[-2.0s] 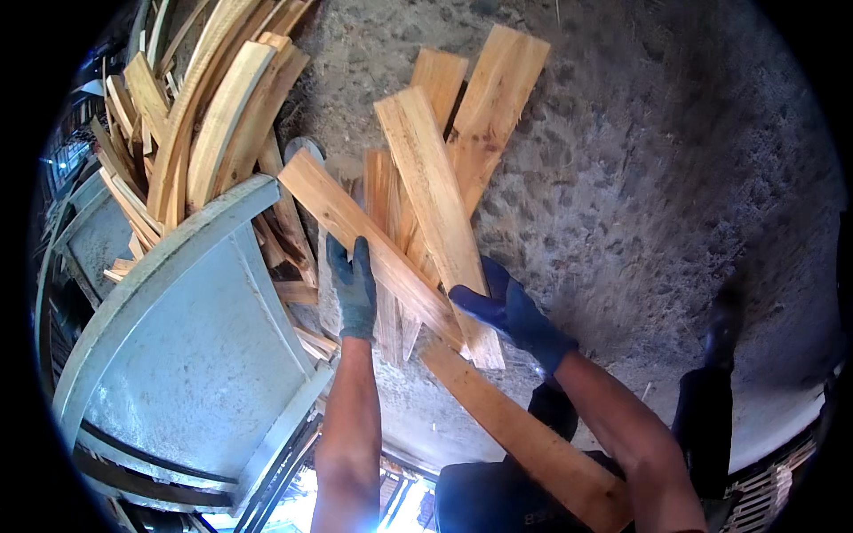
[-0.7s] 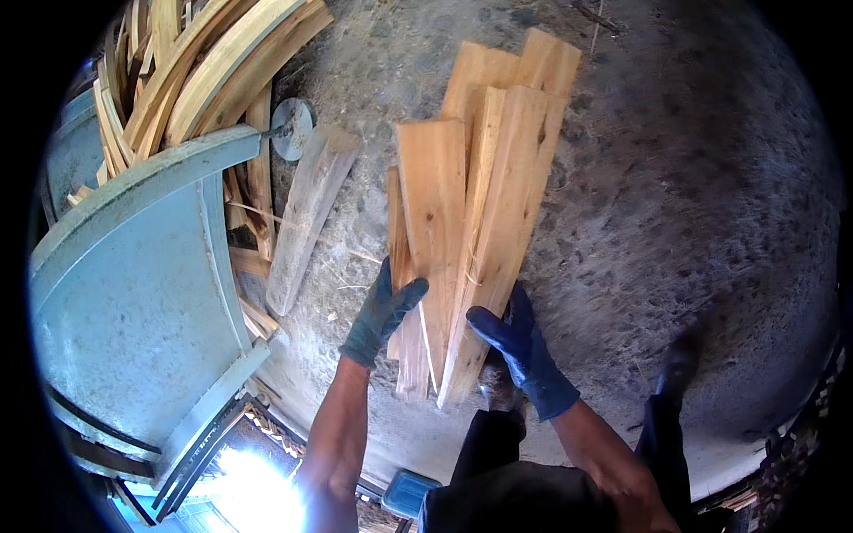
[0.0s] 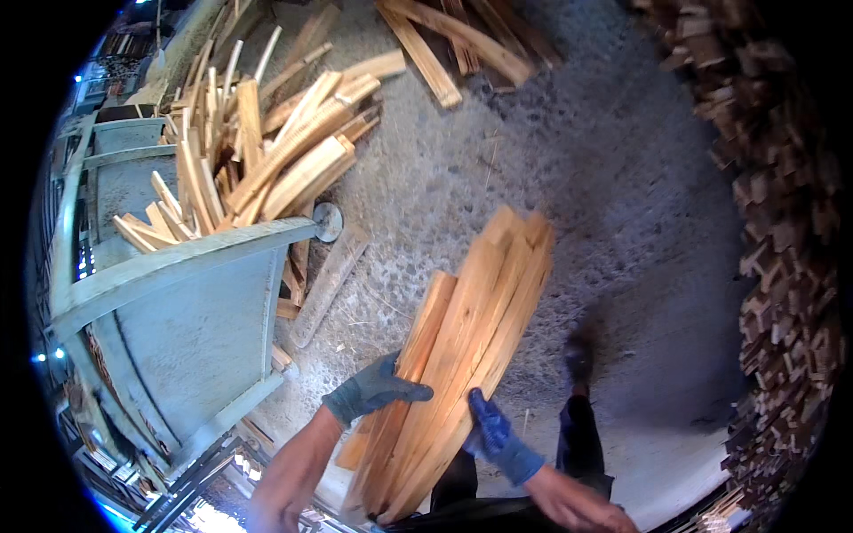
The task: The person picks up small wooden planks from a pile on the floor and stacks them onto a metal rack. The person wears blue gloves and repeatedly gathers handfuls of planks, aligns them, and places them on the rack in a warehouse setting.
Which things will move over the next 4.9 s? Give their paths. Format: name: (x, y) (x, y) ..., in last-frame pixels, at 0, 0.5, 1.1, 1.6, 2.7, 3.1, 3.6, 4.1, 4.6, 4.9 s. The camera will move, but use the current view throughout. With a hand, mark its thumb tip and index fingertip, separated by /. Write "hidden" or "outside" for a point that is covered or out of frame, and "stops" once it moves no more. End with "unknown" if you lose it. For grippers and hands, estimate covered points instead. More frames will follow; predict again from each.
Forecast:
bundle of wide wooden planks: (456, 357) (491, 466) (515, 454) (491, 482) outside outside outside outside hidden hidden
left hand: (432, 390)/(428, 369) (470, 467)/(459, 433) (502, 484)/(493, 454) (501, 510)/(497, 479) outside outside outside outside outside outside
right hand: (471, 389)/(458, 385) (521, 447)/(504, 443) (522, 455)/(518, 444) (500, 487)/(510, 478) outside outside outside/(442, 528) outside outside (654, 481)/(654, 467)

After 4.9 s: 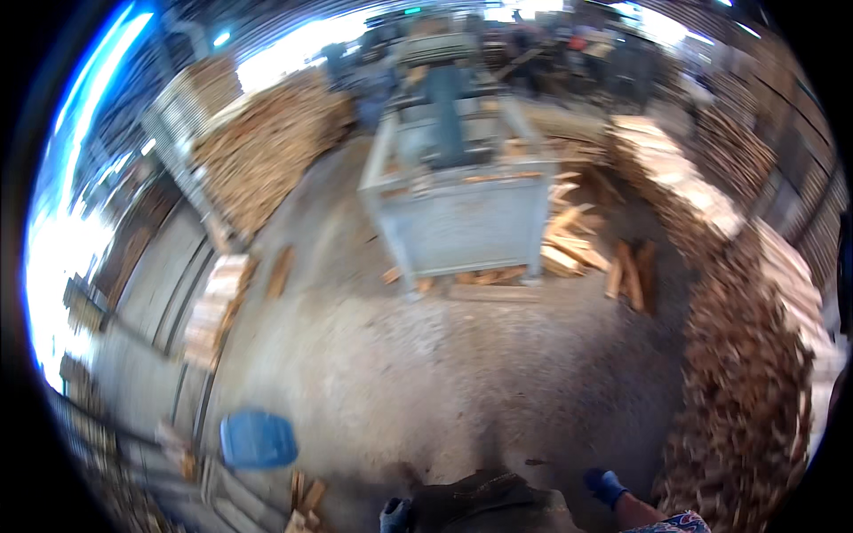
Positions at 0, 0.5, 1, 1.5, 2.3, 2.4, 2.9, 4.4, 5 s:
bunch of narrow brownish planks: (630, 274) (630, 274) (630, 274) (630, 274) (630, 274) (634, 279) (640, 273) (660, 275) (660, 275)
left hand: (404, 500)/(408, 500) (458, 465)/(455, 471) (567, 322)/(561, 321) (589, 284)/(588, 285) (607, 293)/(597, 286) (614, 289)/(599, 285) (628, 289)/(621, 289) (598, 272)/(596, 279) (606, 233)/(604, 238)
right hand: (580, 480)/(581, 476) (610, 448)/(608, 445) (656, 429)/(651, 434) (674, 266)/(669, 270) (656, 293)/(660, 296) (650, 287)/(655, 289) (644, 282)/(642, 288) (648, 271)/(647, 276) (618, 193)/(614, 194)

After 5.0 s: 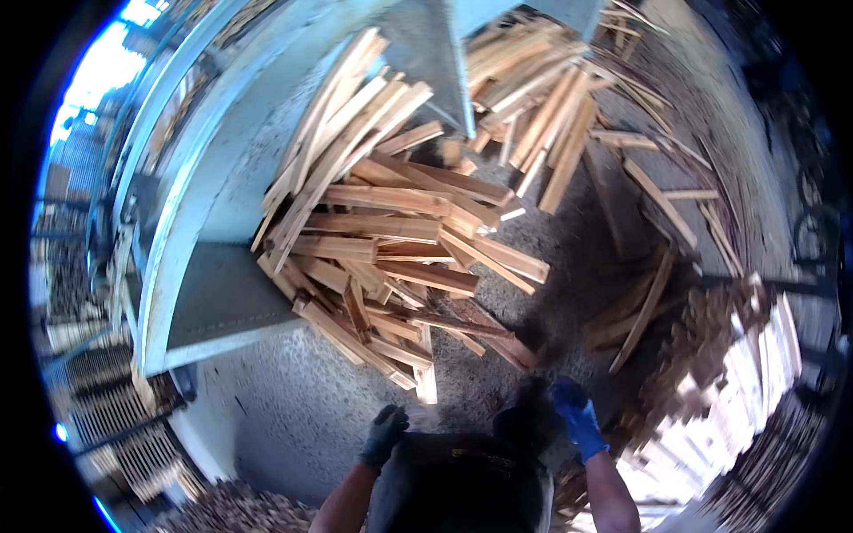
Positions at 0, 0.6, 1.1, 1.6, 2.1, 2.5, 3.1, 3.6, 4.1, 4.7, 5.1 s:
handful of reddish wooden planks: (380, 220) (380, 220) (370, 230) (369, 221) (369, 226) (447, 297) (529, 421) (528, 433) outside hidden hidden
left hand: (400, 412)/(401, 407) (375, 301)/(382, 297) (374, 267)/(369, 285) (437, 259)/(441, 250) (407, 228)/(413, 228) (562, 320)/(547, 333) (567, 413)/(576, 397) (542, 424)/(541, 414) outside/(506, 525) outside outside
right hand: (558, 397)/(560, 383) (492, 273)/(492, 256) (434, 209)/(436, 191) (421, 180)/(424, 184) (425, 198)/(421, 195) (572, 313)/(560, 283) (561, 415)/(558, 395) (542, 428)/(535, 420) (521, 519)/(484, 499) outside outside

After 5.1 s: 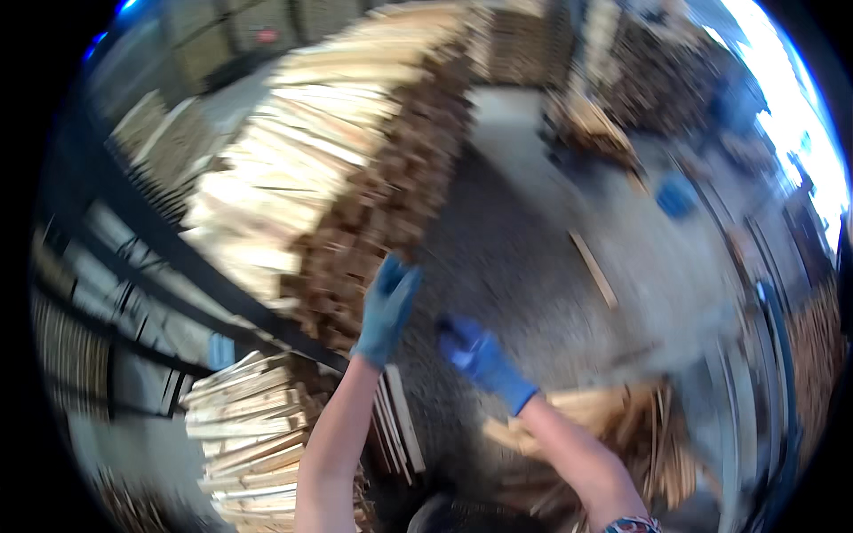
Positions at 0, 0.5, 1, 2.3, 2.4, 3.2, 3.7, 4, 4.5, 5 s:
handful of pale wooden planks: hidden hidden hidden (558, 496) (558, 496) (604, 465) (594, 463) (592, 476) (588, 503) (606, 506)
left hand: (412, 276)/(396, 257) (499, 508)/(499, 504) (572, 495)/(569, 487) outside/(555, 525) outside/(553, 525) (602, 493)/(595, 476) (598, 494)/(590, 477) (585, 496)/(587, 492) (576, 524)/(570, 512) outside
right hand: (443, 342)/(443, 318) outside (627, 501)/(648, 488) outside outside (594, 510)/(603, 512) (609, 503)/(601, 504) (598, 508)/(587, 507) outside outside

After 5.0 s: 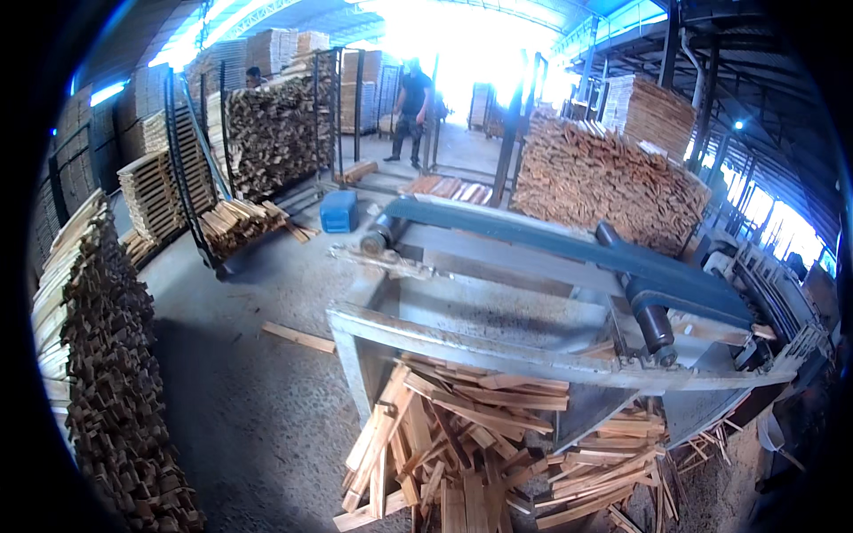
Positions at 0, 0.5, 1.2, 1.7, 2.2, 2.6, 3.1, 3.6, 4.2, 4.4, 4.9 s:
handful of pale wooden planks: (467, 509) (438, 532) outside outside outside outside outside outside (365, 522) (283, 497) (81, 434)
left hand: outside outside outside outside outside outside outside outside outside/(347, 528) outside/(262, 510) unknown
right hand: outside outside outside outside outside outside outside outside outside/(401, 529) outside/(330, 518) (99, 467)/(105, 429)

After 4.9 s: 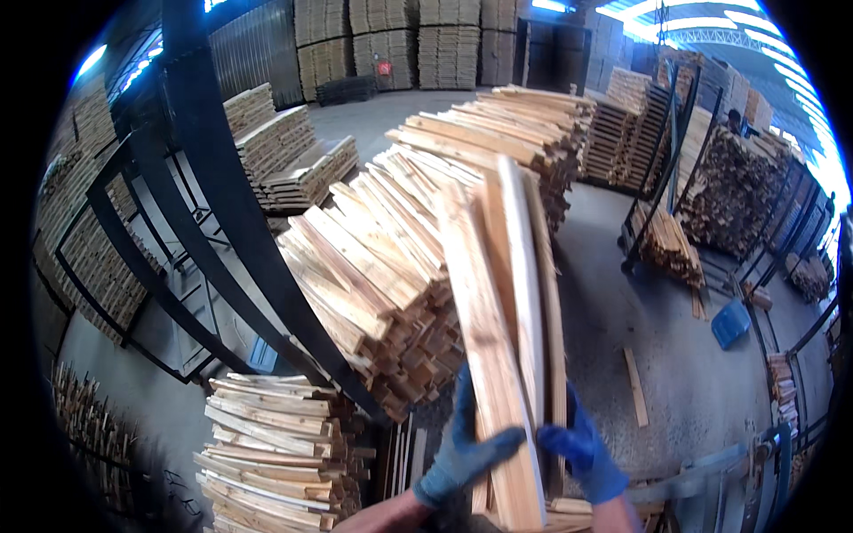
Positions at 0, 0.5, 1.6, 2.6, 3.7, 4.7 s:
handful of pale wooden planks: (504, 333) (400, 209) hidden hidden hidden hidden
left hand: (520, 428)/(470, 365) (479, 342)/(464, 318) outside outside outside outside
right hand: (537, 430)/(553, 377) (492, 408)/(493, 384) outside outside outside outside

